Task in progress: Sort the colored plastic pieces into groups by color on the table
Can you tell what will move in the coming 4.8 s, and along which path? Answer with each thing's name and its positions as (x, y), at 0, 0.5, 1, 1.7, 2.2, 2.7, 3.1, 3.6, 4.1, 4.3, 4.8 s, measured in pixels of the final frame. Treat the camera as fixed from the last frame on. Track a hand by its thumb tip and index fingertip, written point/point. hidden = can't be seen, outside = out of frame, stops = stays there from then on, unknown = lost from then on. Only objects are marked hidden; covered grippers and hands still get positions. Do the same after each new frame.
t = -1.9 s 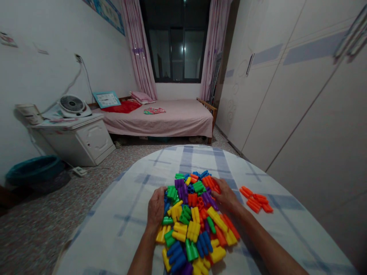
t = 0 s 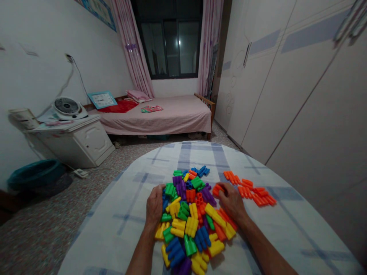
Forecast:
orange plastic piece: (217, 191) (221, 199) (224, 190) (221, 191) (221, 190) (232, 183) stops
right hand: (221, 192)/(215, 186) (224, 209)/(216, 190) (225, 194)/(222, 182) (221, 194)/(219, 191) (225, 194)/(218, 184) (234, 187)/(231, 179) (234, 186)/(231, 180) (209, 198)/(204, 188) (210, 199)/(206, 193) (210, 199)/(207, 194) (214, 193)/(211, 189)

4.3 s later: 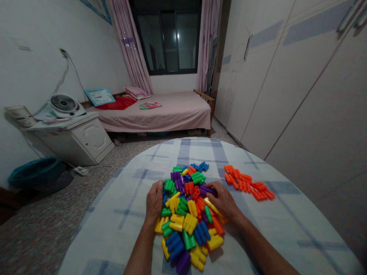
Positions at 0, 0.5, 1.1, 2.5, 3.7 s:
right hand: (209, 194)/(206, 189) (213, 188)/(210, 185) (213, 187)/(210, 184) (216, 184)/(212, 183) (206, 175)/(202, 168)

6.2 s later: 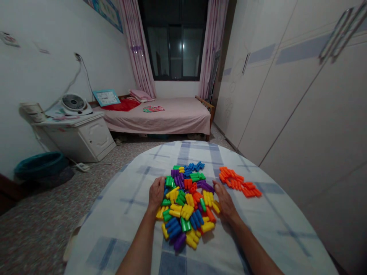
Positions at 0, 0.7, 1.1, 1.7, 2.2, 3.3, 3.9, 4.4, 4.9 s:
blue plastic piece: (167, 192) (167, 192) (161, 194) (148, 192) hidden (145, 193) stops
blue plastic piece: hidden hidden hidden (165, 191) (163, 188) hidden (144, 187) stops
left hand: (163, 178)/(168, 179) (167, 188)/(166, 182) (168, 196)/(167, 188) (155, 189)/(155, 185) (169, 190)/(169, 188) (160, 176)/(161, 171) (190, 171)/(188, 167) (188, 171)/(189, 170) (195, 170)/(195, 163)

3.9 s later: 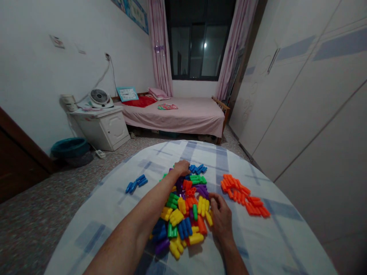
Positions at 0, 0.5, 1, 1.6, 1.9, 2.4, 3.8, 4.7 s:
blue plastic pieces: (193, 169) (193, 169) (193, 169) (193, 165) (192, 169) (192, 171) (160, 158) hidden
left hand: (190, 172)/(189, 168) (188, 172)/(189, 171) (196, 172)/(197, 164) (192, 164)/(193, 163) (190, 167)/(192, 166) (191, 176)/(195, 167) (168, 160)/(169, 155) (170, 169)/(171, 163)

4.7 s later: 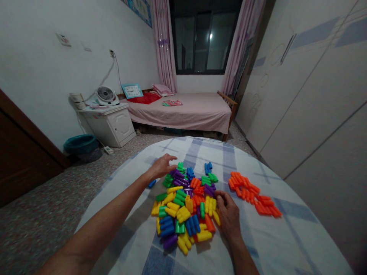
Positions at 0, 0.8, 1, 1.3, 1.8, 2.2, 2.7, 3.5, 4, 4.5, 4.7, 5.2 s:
blue plastic piece: (190, 173) (194, 170) (196, 169) (196, 172) (198, 171) (175, 154) (167, 160) (155, 169) stops
blue plastic piece: (208, 167) (208, 167) (208, 167) (208, 167) (208, 167) (208, 167) (208, 167) (207, 169) (167, 156) (155, 164) stops
left hand: (176, 167)/(177, 160) (192, 180)/(198, 173) (194, 174)/(200, 169) (191, 175)/(199, 169) (196, 176)/(202, 172) (174, 158)/(178, 154) (163, 160)/(164, 158) (203, 172)/(208, 169) (165, 158)/(167, 155) (150, 165)/(151, 161) (146, 165)/(146, 161) (146, 174)/(146, 169)

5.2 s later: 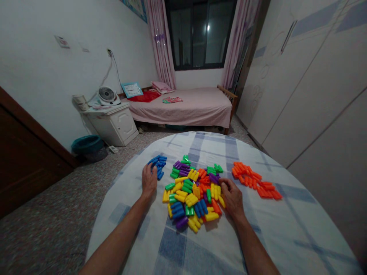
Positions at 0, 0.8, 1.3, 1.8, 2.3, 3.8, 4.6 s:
green plastic piece: (175, 173) (175, 173) (175, 173) (175, 173) (175, 173) (180, 169) (177, 157)
left hand: (154, 167)/(154, 162) (187, 177)/(189, 161) (193, 176)/(195, 166) (187, 170)/(187, 166) (168, 179)/(169, 172) (179, 177)/(183, 166) (180, 161)/(182, 161)

